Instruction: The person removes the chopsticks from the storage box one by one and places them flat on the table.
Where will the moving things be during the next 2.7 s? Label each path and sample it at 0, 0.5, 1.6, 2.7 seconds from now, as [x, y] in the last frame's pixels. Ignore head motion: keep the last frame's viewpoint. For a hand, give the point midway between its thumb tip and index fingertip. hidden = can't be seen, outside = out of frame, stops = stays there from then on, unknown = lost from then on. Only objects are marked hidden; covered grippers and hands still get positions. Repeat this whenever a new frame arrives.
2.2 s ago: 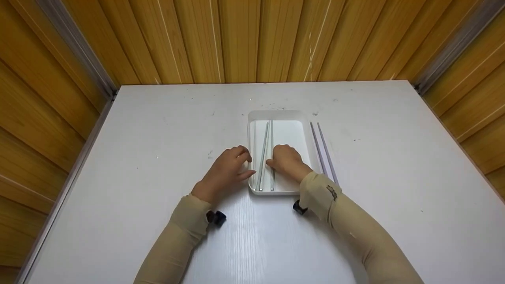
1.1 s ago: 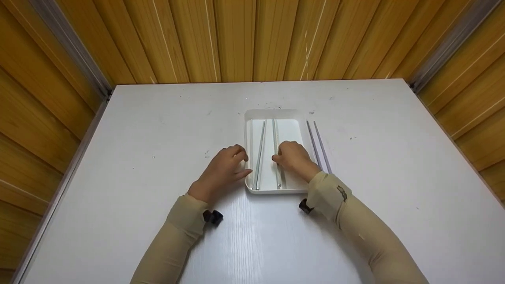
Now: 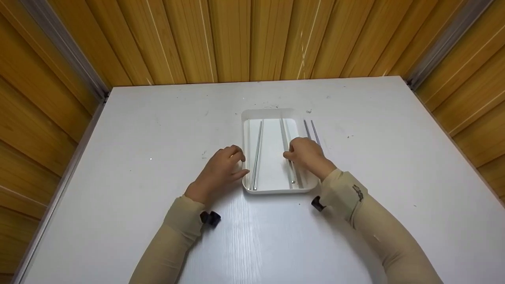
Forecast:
pale green chopstick: [287, 148] [293, 148] [308, 146] [321, 147]
right hand: [293, 158] [299, 158] [315, 156] [328, 159]

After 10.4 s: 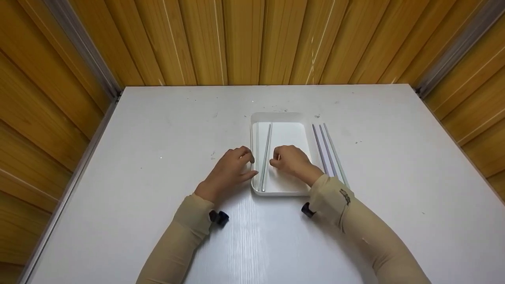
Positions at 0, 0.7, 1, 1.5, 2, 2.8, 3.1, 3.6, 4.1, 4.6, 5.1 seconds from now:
white chopstick: [267, 157] [267, 157] [268, 157] [268, 157] [269, 157] [272, 156] [273, 156] [276, 154] [281, 156] [287, 155] [291, 153]
right hand: [279, 165] [275, 167] [274, 169] [273, 167] [275, 169] [276, 167] [277, 166] [282, 165] [287, 165] [293, 163] [298, 163]

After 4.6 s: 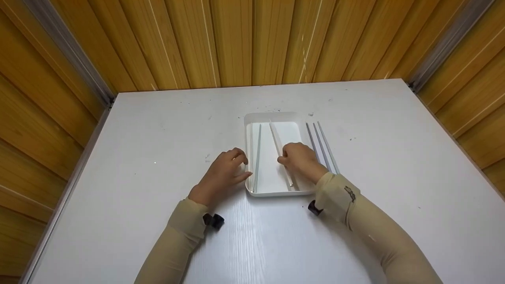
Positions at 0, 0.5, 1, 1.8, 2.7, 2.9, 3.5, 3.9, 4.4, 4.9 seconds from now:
white chopstick: [281, 155] [285, 152] [290, 151] [296, 148] [303, 147] [303, 147] [307, 147] [310, 147] [312, 148] [317, 149]
right hand: [288, 163] [293, 162] [297, 161] [304, 159] [309, 157] [311, 157] [314, 158] [316, 158] [321, 158] [323, 158]

